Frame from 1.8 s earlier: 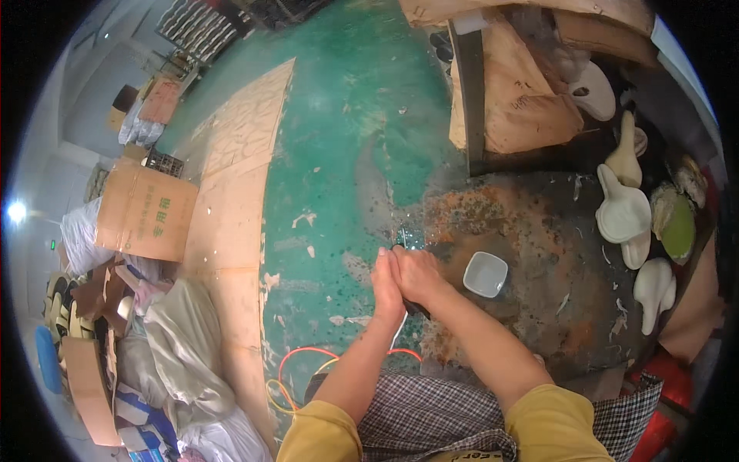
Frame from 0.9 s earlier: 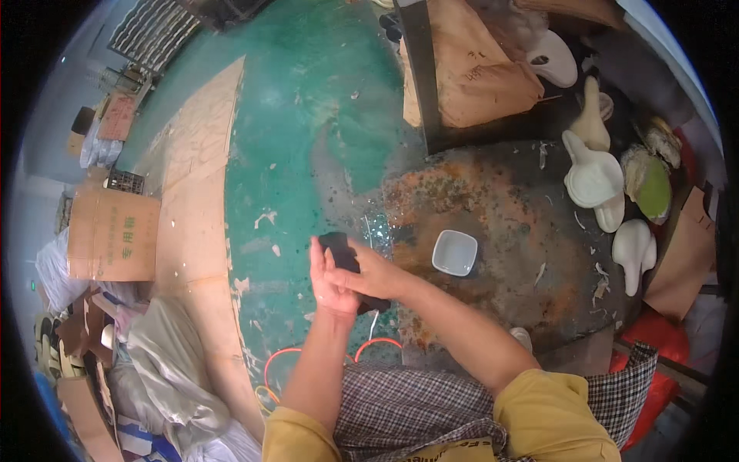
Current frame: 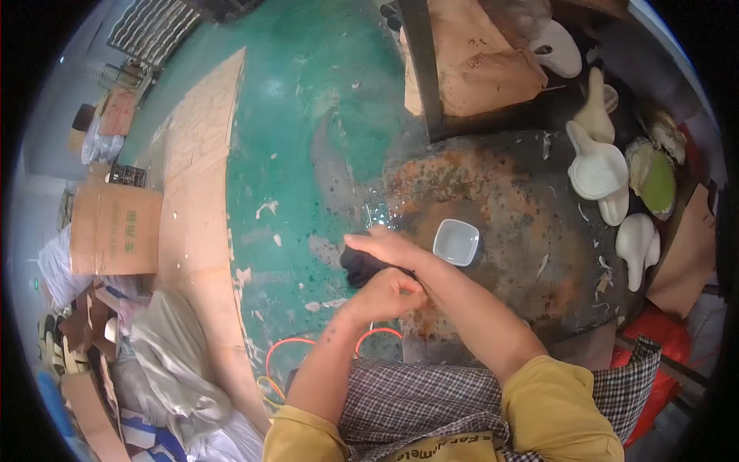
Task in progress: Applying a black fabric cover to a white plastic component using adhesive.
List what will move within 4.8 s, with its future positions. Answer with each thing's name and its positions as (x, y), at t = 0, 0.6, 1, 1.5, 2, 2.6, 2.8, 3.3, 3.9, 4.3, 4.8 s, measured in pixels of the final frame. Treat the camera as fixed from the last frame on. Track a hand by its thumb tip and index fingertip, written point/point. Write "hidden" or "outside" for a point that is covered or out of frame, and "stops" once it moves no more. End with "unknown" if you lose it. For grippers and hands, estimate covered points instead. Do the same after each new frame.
small black wiping rag: (363, 266) (350, 244) (370, 202) (363, 236) (374, 240) (376, 217) (404, 206) (422, 213) (414, 226) (404, 245) (393, 220)
left hand: (424, 297)/(413, 306) (378, 244)/(377, 229) (302, 225)/(361, 208) (336, 225)/(346, 214) (309, 220)/(369, 221) (341, 258)/(349, 205) (401, 263)/(371, 213) (382, 240)/(388, 220) (325, 225)/(387, 214) (387, 232)/(398, 228) (402, 229)/(402, 217)
right hand: (345, 238)/(360, 256) (335, 200)/(347, 217) (376, 218)/(382, 213) (359, 249)/(380, 240) (371, 254)/(394, 240) (368, 178)/(369, 205) (387, 162)/(390, 181) (418, 216)/(424, 216) (409, 224)/(420, 231) (383, 202)/(396, 196) (391, 194)/(400, 193)

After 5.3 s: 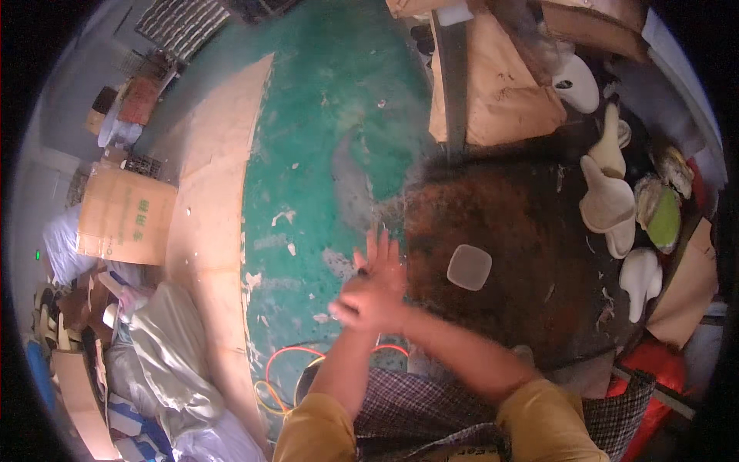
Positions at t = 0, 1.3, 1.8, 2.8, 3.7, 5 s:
small black wiping rag: (363, 274) (367, 257) (365, 270) (357, 261) (459, 269) (441, 260)
left hand: (399, 268)/(392, 240) (361, 243)/(374, 236) (338, 245)/(369, 241) (363, 252)/(367, 258) (412, 277)/(413, 235) (430, 290)/(442, 272)
right hand: (332, 315)/(350, 306) (362, 262)/(367, 246) (367, 255)/(372, 236) (355, 271)/(374, 273) (473, 267)/(474, 266) (425, 262)/(429, 256)

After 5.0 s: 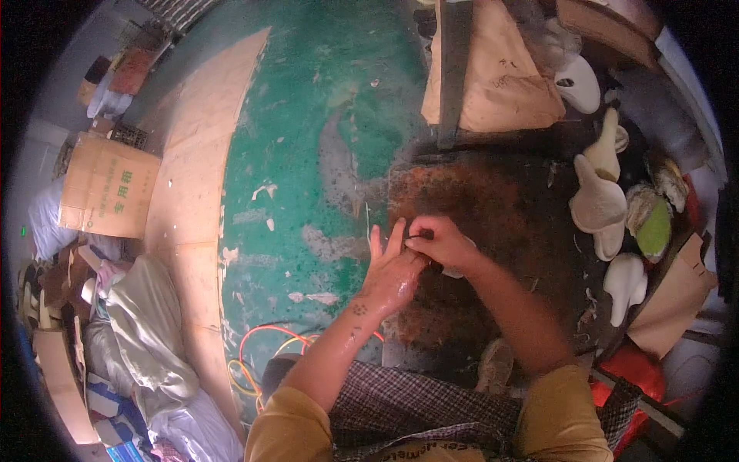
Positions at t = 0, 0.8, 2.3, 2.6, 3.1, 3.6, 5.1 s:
small black wiping rag: (425, 243) (444, 238) (440, 243) (442, 253) (428, 248) (454, 253) (397, 237)
left hand: (411, 274)/(425, 256) (411, 274)/(431, 245) (424, 293)/(438, 256) (431, 288)/(434, 270) (430, 303)/(438, 269) (449, 268)/(448, 229) (374, 210)/(391, 224)
right hand: (408, 244)/(412, 238) (432, 220)/(434, 217) (425, 234)/(422, 230) (421, 234)/(419, 229) (423, 226)/(426, 225) (441, 215)/(440, 212) (397, 237)/(398, 223)

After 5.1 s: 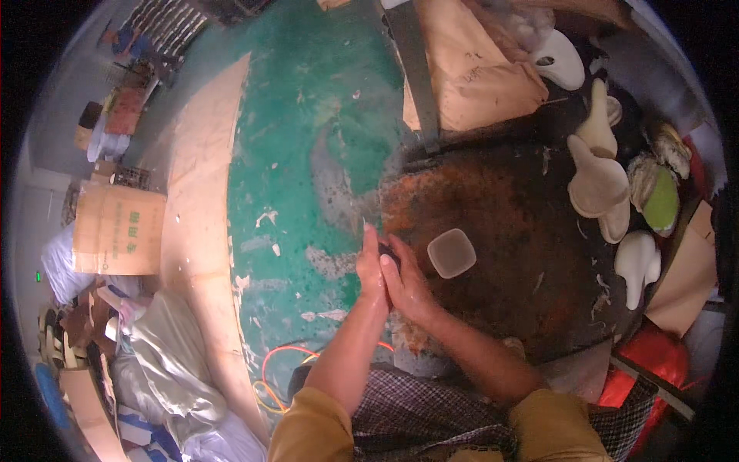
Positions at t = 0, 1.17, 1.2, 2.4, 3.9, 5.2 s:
small black wiping rag: (388, 255) (421, 238) (419, 242) (403, 258) (396, 295) (376, 274)
left hand: (365, 230)/(384, 241) (398, 249)/(406, 227) (396, 249)/(407, 228) (396, 262)/(401, 280) (379, 277)/(372, 299) (373, 246)/(382, 266)
right hand: (386, 257)/(389, 241) (404, 205)/(407, 201) (404, 219)/(404, 212) (380, 246)/(383, 244) (396, 285)/(387, 272) (371, 273)/(386, 275)

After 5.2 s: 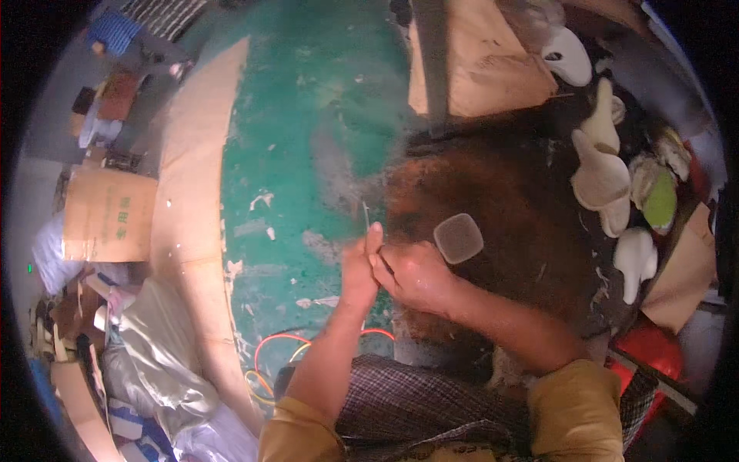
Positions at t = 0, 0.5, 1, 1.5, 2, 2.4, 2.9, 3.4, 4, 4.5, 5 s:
small black wiping rag: (382, 258) (458, 238) (458, 238) (458, 238) (458, 238) (458, 238) (458, 238) (458, 238) hidden hidden hidden
left hand: (380, 228)/(387, 249) (348, 234)/(348, 224) (217, 431)/(215, 421) outside unknown
right hand: (379, 256)/(394, 258) (454, 217)/(442, 189) (621, 419)/(625, 392) unknown

